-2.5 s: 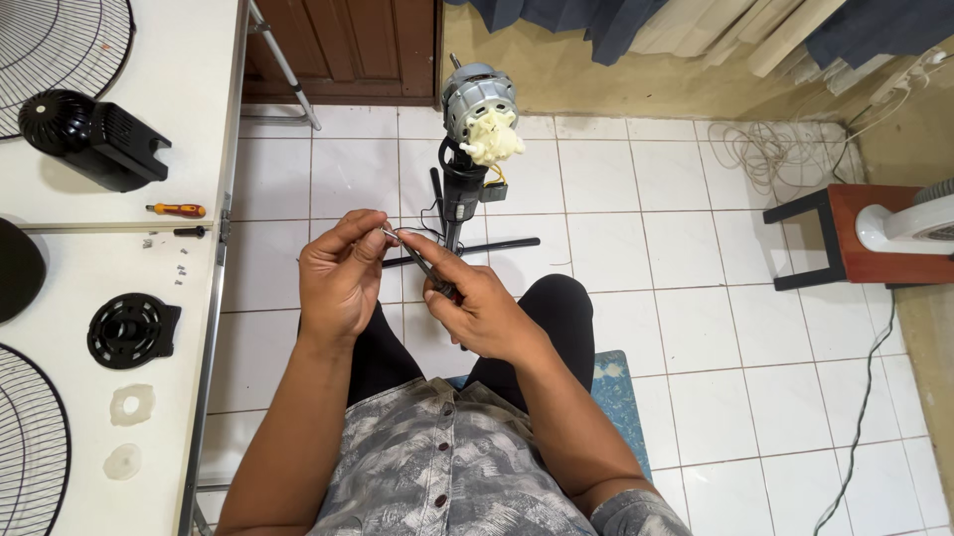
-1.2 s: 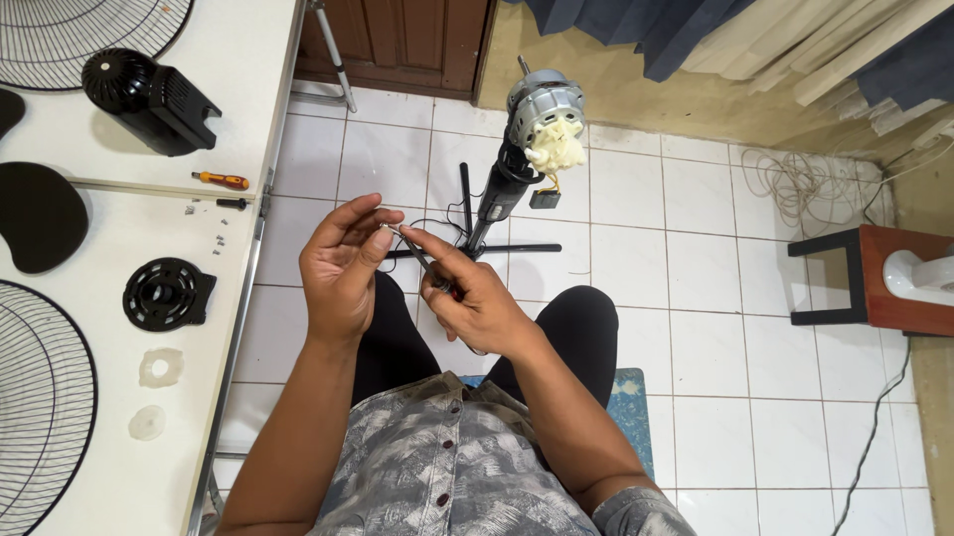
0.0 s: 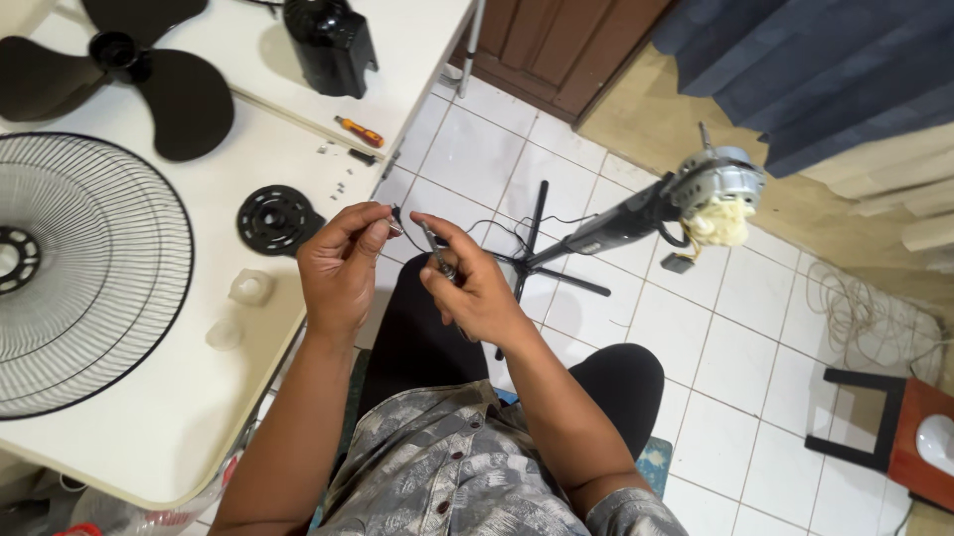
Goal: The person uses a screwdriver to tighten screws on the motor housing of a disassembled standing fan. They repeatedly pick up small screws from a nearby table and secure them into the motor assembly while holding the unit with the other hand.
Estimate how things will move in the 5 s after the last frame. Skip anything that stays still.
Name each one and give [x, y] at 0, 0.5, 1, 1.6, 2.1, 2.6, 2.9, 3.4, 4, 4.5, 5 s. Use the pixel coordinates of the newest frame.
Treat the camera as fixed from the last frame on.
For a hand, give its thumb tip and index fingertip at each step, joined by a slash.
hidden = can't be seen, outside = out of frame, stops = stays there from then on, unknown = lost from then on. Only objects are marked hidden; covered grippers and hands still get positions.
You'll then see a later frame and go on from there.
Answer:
screwdriver with stars-and-stripes handle: [446, 268] [393, 241] [383, 240] [396, 218] [415, 219] [434, 226] [471, 237] [559, 266] [660, 308] [658, 296] [694, 298]
small silver screw: [394, 228] [352, 223] [345, 228] [324, 164] [335, 162] hidden hidden hidden hidden hidden hidden
left hand: [384, 230]/[386, 211] [344, 225]/[343, 211] [339, 229]/[342, 219] [326, 170]/[324, 168] [336, 171]/[331, 167] [329, 178]/[323, 162] [345, 175]/[339, 160] [500, 203]/[499, 192] [660, 296]/[653, 298] [653, 273]/[649, 273] [669, 188]/[678, 101]
right hand: [428, 276]/[417, 216] [352, 229]/[359, 220] [347, 228]/[353, 234] [363, 207]/[365, 200] [384, 207]/[385, 201] [404, 216]/[403, 209] [449, 230]/[444, 220] [558, 243]/[541, 222] [646, 316]/[712, 273] [652, 328]/[666, 297] [683, 323]/[698, 296]

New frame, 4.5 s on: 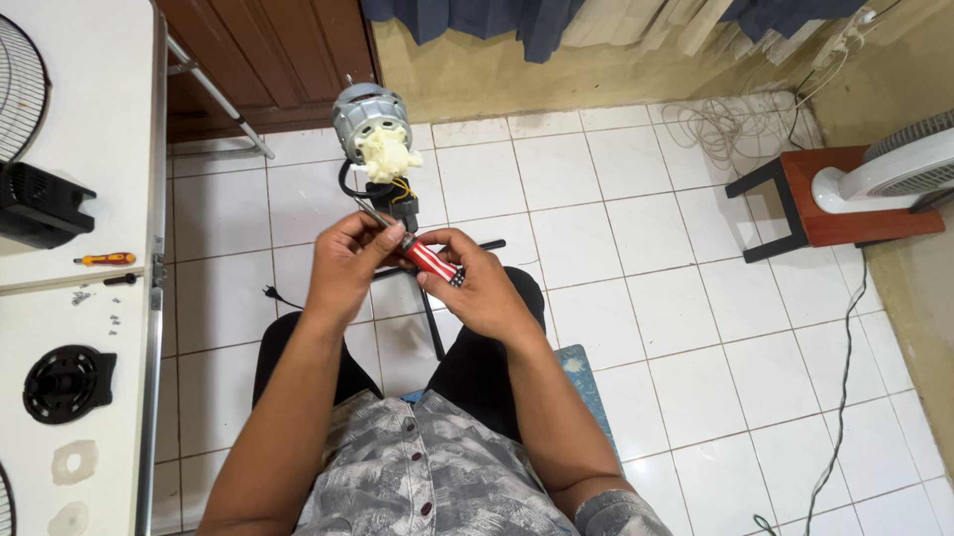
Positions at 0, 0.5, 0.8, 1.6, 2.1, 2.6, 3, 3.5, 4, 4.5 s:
screwdriver with stars-and-stripes handle: [413, 247] [437, 230] [451, 223] [397, 181] [386, 179] [385, 179] [383, 181] [398, 170] [404, 176] [410, 174]
grey fan motor with cream gearbox: [374, 128] [374, 128] [355, 125] [364, 125] [359, 131] stops
left hand: [394, 230]/[397, 230] [342, 151]/[292, 70] [364, 152]/[338, 76] [368, 161]/[340, 80] [372, 167]/[328, 111] [373, 169]/[332, 117] [372, 172]/[334, 120] [376, 165]/[333, 117] [381, 168]/[339, 121] [382, 169]/[338, 123]
right hand: [420, 280]/[421, 243] [439, 259]/[443, 225] [457, 260]/[459, 221] [409, 212]/[418, 182] [401, 207]/[406, 179] [403, 207]/[397, 184] [396, 202]/[396, 185] [447, 180]/[434, 176] [419, 200]/[431, 193] [452, 175]/[472, 171]

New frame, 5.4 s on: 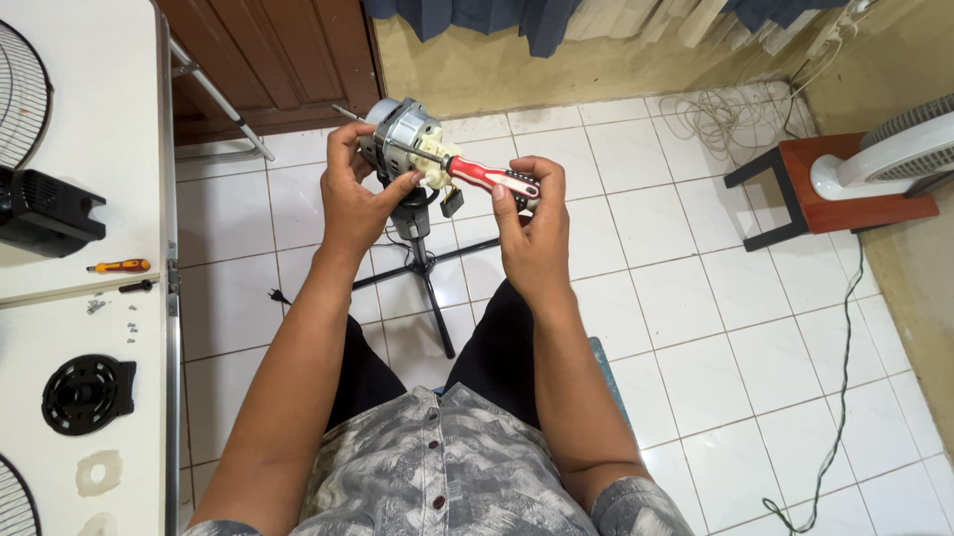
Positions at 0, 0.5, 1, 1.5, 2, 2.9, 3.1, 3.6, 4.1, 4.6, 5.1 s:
right hand: [497, 181]/[513, 163] [499, 182]/[518, 161] [511, 165]/[504, 168] [510, 169]/[525, 150] [496, 181]/[521, 162] [491, 181]/[520, 153] [488, 184]/[514, 166] [508, 166]/[515, 160] [490, 179]/[507, 161] [483, 186]/[509, 161] [481, 187]/[505, 161]

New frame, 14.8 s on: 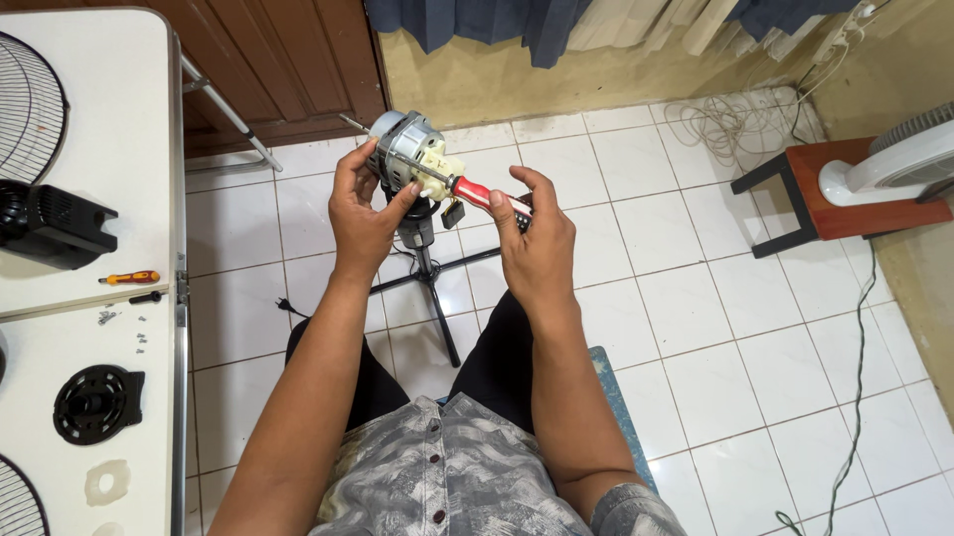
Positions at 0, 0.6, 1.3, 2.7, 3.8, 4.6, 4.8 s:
screwdriver with stars-and-stripes handle: [461, 186] [462, 189] [469, 177] [472, 167] [473, 158] [469, 157] [469, 151]
grey fan motor with cream gearbox: [410, 152] [412, 151] [417, 146] [415, 143] [413, 136] stops
left hand: [419, 185]/[379, 143] [419, 185]/[380, 142] [398, 178]/[383, 138] [383, 142]/[384, 128] [370, 136]/[367, 136] [394, 149]/[379, 124] [389, 144]/[378, 123]
right hand: [492, 193]/[512, 172] [486, 202]/[501, 188] [489, 194]/[504, 173] [490, 186]/[505, 171] [492, 171]/[505, 155] [478, 180]/[487, 142] [472, 168]/[470, 126]

